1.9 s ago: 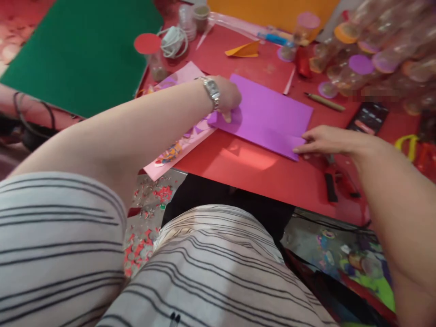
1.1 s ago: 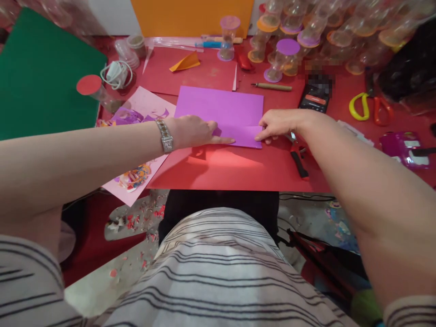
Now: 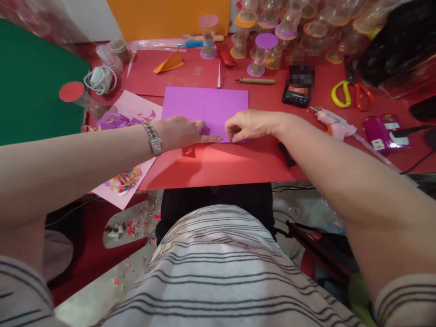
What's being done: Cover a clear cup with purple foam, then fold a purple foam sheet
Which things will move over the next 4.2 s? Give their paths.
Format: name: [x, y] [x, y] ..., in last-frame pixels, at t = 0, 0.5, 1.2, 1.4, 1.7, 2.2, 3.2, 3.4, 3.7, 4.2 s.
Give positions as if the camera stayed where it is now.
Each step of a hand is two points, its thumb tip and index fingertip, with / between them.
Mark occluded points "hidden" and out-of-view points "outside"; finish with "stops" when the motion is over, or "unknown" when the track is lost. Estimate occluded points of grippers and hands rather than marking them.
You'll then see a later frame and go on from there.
left hand: [201, 140]/[217, 136] [184, 125]/[208, 130] [172, 136]/[195, 134] [172, 137]/[193, 135] [169, 137]/[195, 137] [169, 144]/[197, 145] [201, 170]/[202, 148] [202, 175]/[205, 149] [202, 172]/[205, 149] [202, 170]/[204, 148]
right hand: [237, 140]/[231, 142] [233, 144]/[232, 145] [228, 151]/[234, 146] [229, 148]/[234, 146] [231, 147]/[233, 146] [234, 145]/[216, 146] [236, 146]/[210, 147] [233, 144]/[209, 149] [220, 147]/[212, 153] [222, 147]/[223, 154]

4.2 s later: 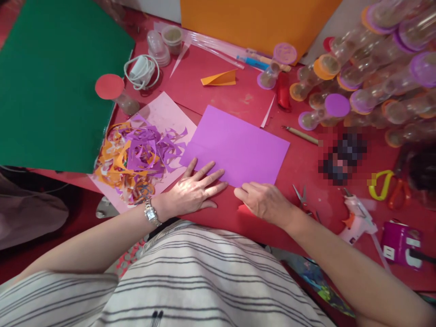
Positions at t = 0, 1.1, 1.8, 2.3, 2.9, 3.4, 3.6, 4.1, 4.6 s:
left hand: [215, 206]/[225, 186] [215, 204]/[225, 184] [207, 200]/[214, 182] unknown
right hand: [243, 193]/[241, 199] [282, 205]/[280, 214] [232, 185]/[233, 193] [234, 186]/[234, 194] [199, 175]/[193, 174] [196, 172]/[191, 171] [196, 172]/[194, 175] [209, 179]/[210, 186] [232, 186]/[233, 194]

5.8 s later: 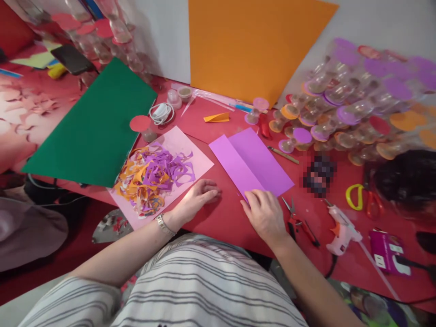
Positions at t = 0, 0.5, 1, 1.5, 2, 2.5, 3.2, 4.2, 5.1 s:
purple foam sheet: [251, 166] [246, 164] [250, 179] [233, 172] [233, 170] [234, 171] [234, 169] [237, 167] [236, 172]
left hand: [221, 191]/[216, 186] [239, 185]/[235, 180] [211, 172]/[225, 157] [224, 192]/[235, 183] [228, 194]/[237, 189] [229, 194]/[237, 189] [228, 192]/[235, 188] [247, 205]/[258, 204] [242, 206]/[248, 205]
right hand: [243, 199]/[243, 195] [248, 201]/[245, 190] [273, 213]/[272, 204] [285, 215]/[278, 206] [270, 206]/[269, 201] [267, 206]/[271, 206] [278, 195]/[276, 183] [280, 202]/[275, 184] [262, 207]/[255, 196]

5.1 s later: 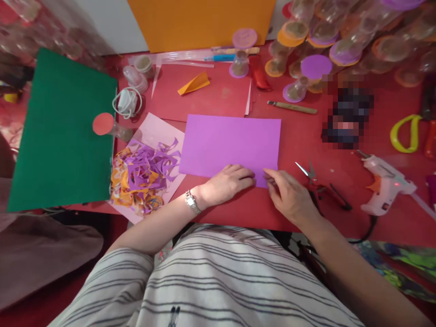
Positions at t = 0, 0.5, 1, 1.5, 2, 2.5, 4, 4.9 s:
purple foam sheet: [231, 148] [229, 148] [226, 145] [227, 146] [227, 146] [227, 146] [220, 151] [222, 150]
left hand: [246, 185]/[253, 183] [218, 188]/[225, 184] [222, 188]/[225, 186] [222, 187]/[225, 185] [221, 186]/[223, 185] [219, 185]/[224, 183] [187, 185]/[192, 181] [185, 184]/[193, 180]
right hand: [269, 182]/[259, 172] [255, 188]/[249, 190] [237, 183]/[237, 192] [247, 186]/[245, 193] [261, 188]/[258, 195] [276, 191]/[270, 195] [219, 180]/[217, 186] [234, 185]/[232, 190]

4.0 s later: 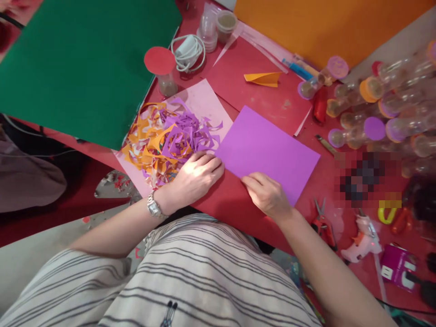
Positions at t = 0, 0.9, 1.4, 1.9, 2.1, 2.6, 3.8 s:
left hand: [218, 172]/[221, 170] [218, 171]/[222, 169] [247, 188]/[246, 187] [242, 188]/[240, 189] [232, 179]/[228, 182] [217, 165]/[210, 168] [227, 157]/[239, 159]
right hand: [249, 182]/[242, 186] [259, 191]/[252, 195] [281, 206]/[275, 210] [282, 206]/[273, 206] [281, 206]/[272, 207] [281, 205]/[272, 208] [287, 200]/[283, 186]

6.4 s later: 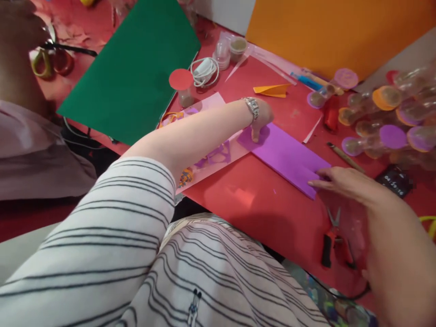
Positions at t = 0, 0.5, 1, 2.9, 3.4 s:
left hand: [269, 148]/[262, 132] [277, 136]/[271, 129] unknown
right hand: [309, 182]/[317, 185] [310, 183]/[321, 185] [309, 183]/[322, 184] [308, 183]/[326, 186] [308, 183]/[326, 187]

